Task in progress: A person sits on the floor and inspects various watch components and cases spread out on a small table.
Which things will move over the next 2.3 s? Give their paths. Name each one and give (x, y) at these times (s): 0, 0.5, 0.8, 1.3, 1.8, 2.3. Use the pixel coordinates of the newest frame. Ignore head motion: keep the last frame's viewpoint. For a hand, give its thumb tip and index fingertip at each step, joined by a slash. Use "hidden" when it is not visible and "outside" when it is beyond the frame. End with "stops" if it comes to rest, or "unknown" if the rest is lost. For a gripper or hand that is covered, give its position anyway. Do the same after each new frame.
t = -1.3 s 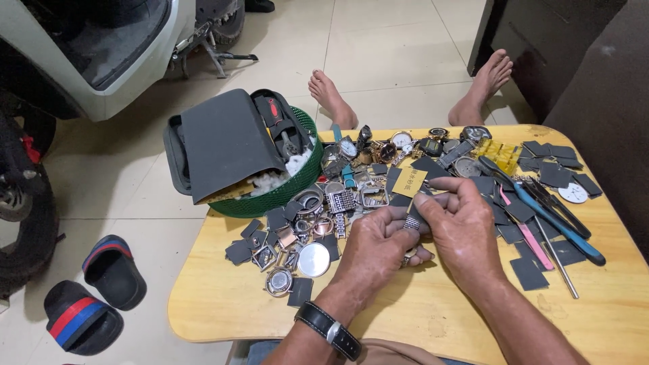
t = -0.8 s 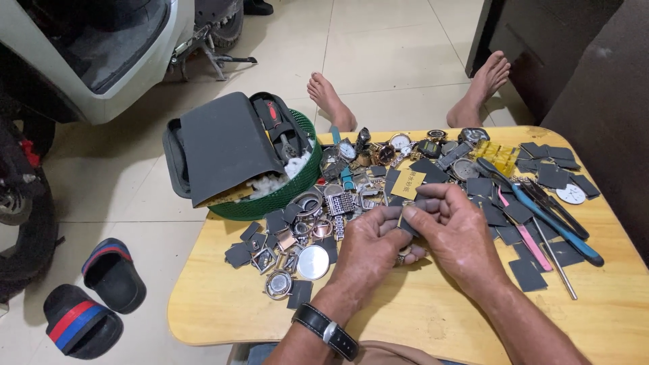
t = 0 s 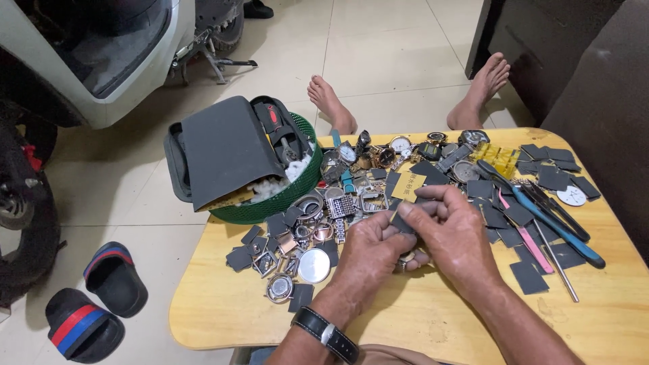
small dark sandpaper piece: (403, 220) (406, 217) (408, 219) (407, 221) (405, 222) (417, 220)
right hand: (405, 213)/(418, 194) (410, 212)/(420, 190) (412, 215)/(416, 191) (410, 212)/(404, 197) (408, 216)/(412, 195) (421, 213)/(427, 191)

